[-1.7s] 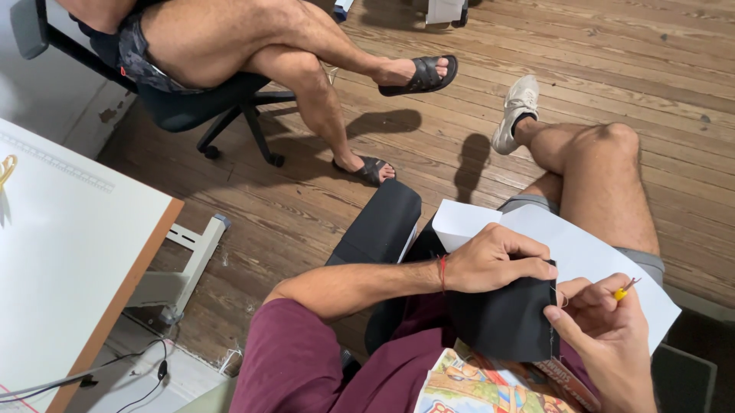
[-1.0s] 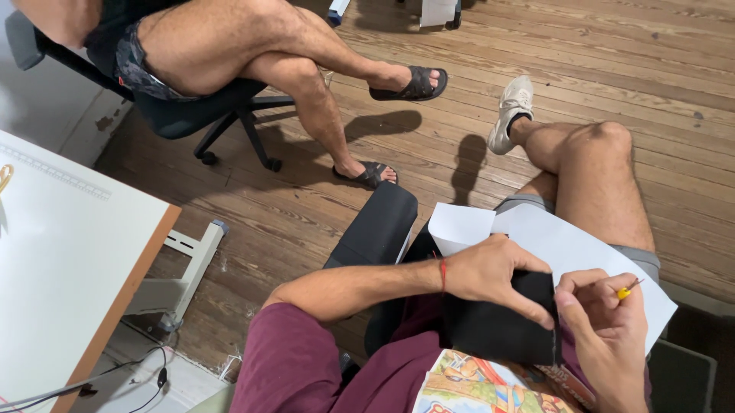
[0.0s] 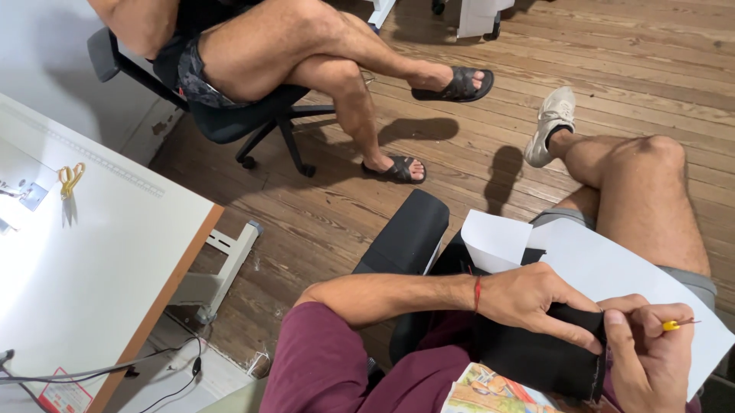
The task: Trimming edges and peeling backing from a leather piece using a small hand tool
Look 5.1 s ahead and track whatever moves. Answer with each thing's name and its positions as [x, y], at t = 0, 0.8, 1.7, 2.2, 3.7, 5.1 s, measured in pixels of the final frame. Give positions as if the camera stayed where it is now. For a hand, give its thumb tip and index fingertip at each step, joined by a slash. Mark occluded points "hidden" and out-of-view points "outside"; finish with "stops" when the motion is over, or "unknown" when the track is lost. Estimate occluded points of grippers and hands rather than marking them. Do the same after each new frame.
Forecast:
black leather piece with white backing: [551, 346] [554, 315] [565, 314] [561, 317] [560, 324] [559, 325]
yellow-handled seam ripper: [672, 325] [694, 316] [713, 331] [697, 324] [685, 323] [688, 323]
left hand: [587, 346]/[607, 337] [587, 308]/[549, 295] [595, 317]/[541, 293] [599, 309]/[539, 291] [598, 316]/[549, 299] [596, 322]/[542, 291]
right hand: [614, 315]/[645, 326] [597, 315]/[665, 322] [611, 303]/[680, 325] [611, 307]/[662, 320] stops

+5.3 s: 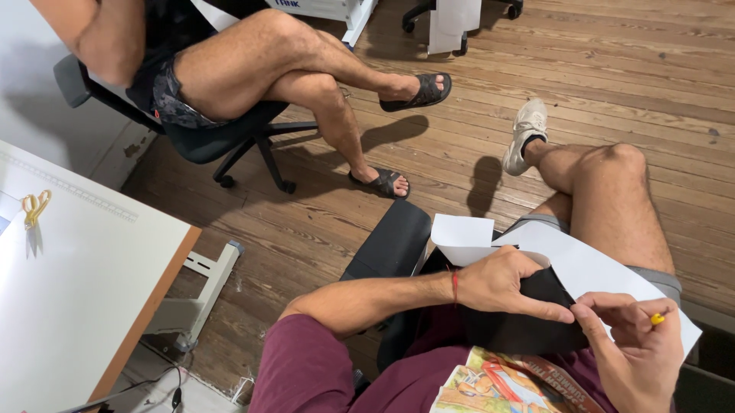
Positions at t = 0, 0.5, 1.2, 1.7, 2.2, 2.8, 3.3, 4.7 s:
black leather piece with white backing: [533, 325] [538, 316] [547, 308] [543, 310] [538, 307] [532, 288] [532, 278] [530, 306]
yellow-handled seam ripper: [657, 319] [677, 317] [578, 350] [575, 330] [572, 326] [567, 320] [566, 316] [572, 314]
left hand: [566, 318]/[520, 294] [567, 301]/[574, 288] [557, 274]/[512, 283] [562, 279]/[513, 286] [558, 274]/[515, 284] [557, 290]/[522, 282] [565, 292]/[535, 279] [552, 274]/[515, 287]
right hand: [585, 309]/[635, 322] [591, 310]/[650, 318] [575, 342]/[590, 375] [584, 335]/[603, 381] [581, 333]/[588, 371] [578, 321]/[566, 359] [572, 323]/[559, 358] [572, 315]/[557, 343]

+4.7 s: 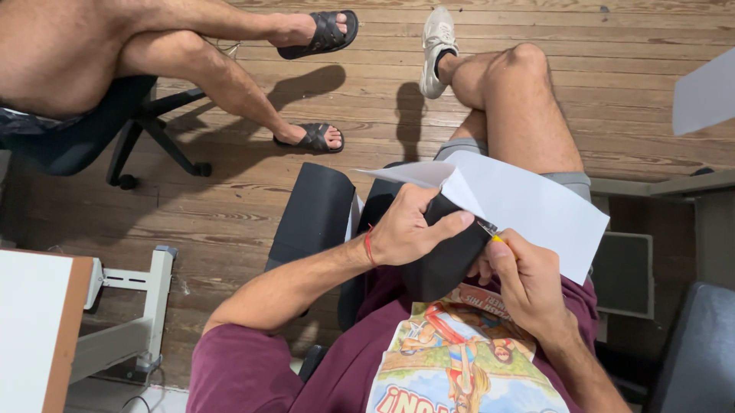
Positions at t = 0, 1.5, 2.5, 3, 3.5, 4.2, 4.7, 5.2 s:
black leather piece with white backing: [455, 245] [457, 245] [455, 245] [454, 245] [457, 227] [462, 217] [461, 233] [460, 210]
yellow-handled seam ripper: [496, 239] [498, 248] [495, 243] [497, 243] [499, 240] [491, 236] [561, 223] [584, 194]
left hand: [468, 208]/[438, 229] [471, 203]/[447, 229] [468, 202]/[453, 229] [467, 202]/[446, 233] [477, 232]/[445, 242] [468, 224]/[442, 217] [467, 217]/[458, 192] [479, 218]/[446, 229]
right hand: [496, 240]/[488, 269] [500, 251]/[516, 281] [497, 245]/[493, 278] [504, 248]/[491, 274] [495, 241]/[499, 271] [496, 237]/[495, 284] [519, 232]/[549, 249] [491, 215]/[551, 214]

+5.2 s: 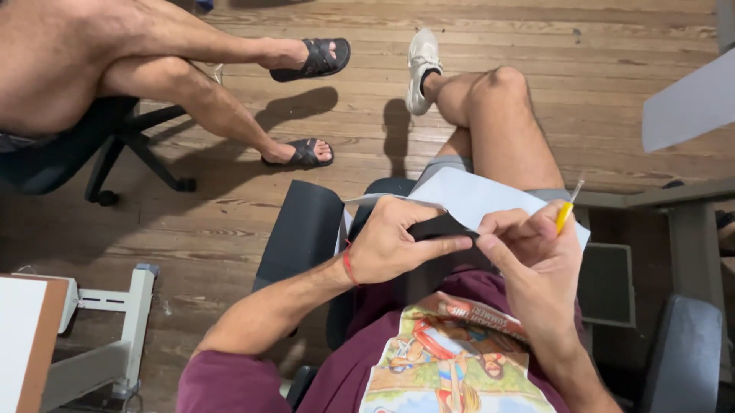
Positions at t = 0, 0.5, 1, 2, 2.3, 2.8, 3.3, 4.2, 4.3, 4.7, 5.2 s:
black leather piece with white backing: [448, 229] [442, 258] [433, 229] [447, 230] [448, 264] [469, 220] [518, 242] [547, 250] [553, 254] [537, 260] [515, 261]
yellow-handled seam ripper: [565, 213] [685, 166] outside hidden hidden hidden [602, 182] [614, 302] [573, 277] [587, 291] [563, 276]
left hand: [467, 237]/[435, 248] [454, 225]/[417, 235] [437, 195]/[431, 198] [446, 192]/[423, 210] [465, 250]/[453, 238] [505, 192]/[481, 182] [538, 223]/[513, 203] [542, 227]/[562, 200] [549, 233]/[571, 201] [543, 242]/[551, 214] [534, 242]/[542, 218]
right hand: [478, 234]/[535, 233] [585, 197]/[576, 206] outside [464, 202]/[486, 201] [474, 232]/[501, 239] [512, 168]/[514, 203] [574, 190]/[572, 218] [590, 293]/[568, 296] [571, 284]/[565, 271] [582, 280]/[583, 298] [551, 272]/[569, 282]

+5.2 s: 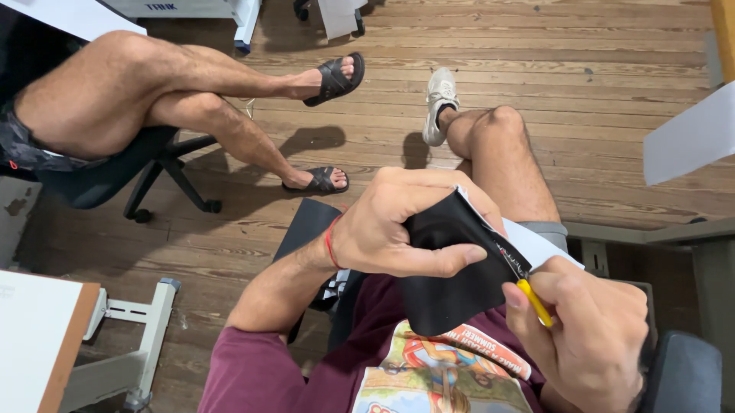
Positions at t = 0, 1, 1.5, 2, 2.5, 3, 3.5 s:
black leather piece with white backing: [469, 273] [461, 267] [463, 273] [472, 260] [471, 261] [474, 312] [475, 293]
yellow-handled seam ripper: [529, 295] [517, 264] [519, 272] [568, 274] [533, 273] [544, 274] [556, 275]
left hand: [483, 256]/[493, 236] [484, 244]/[486, 222] [489, 250]/[493, 227] [502, 272]/[507, 249] [497, 285]/[508, 258] [497, 327]/[513, 303] [502, 293]/[505, 269]
right hand: [516, 290]/[537, 301] [512, 266]/[522, 274] [509, 276]/[521, 274] [562, 286]/[565, 282] [507, 276]/[523, 282] [522, 299]/[540, 325] [532, 270]/[528, 285]

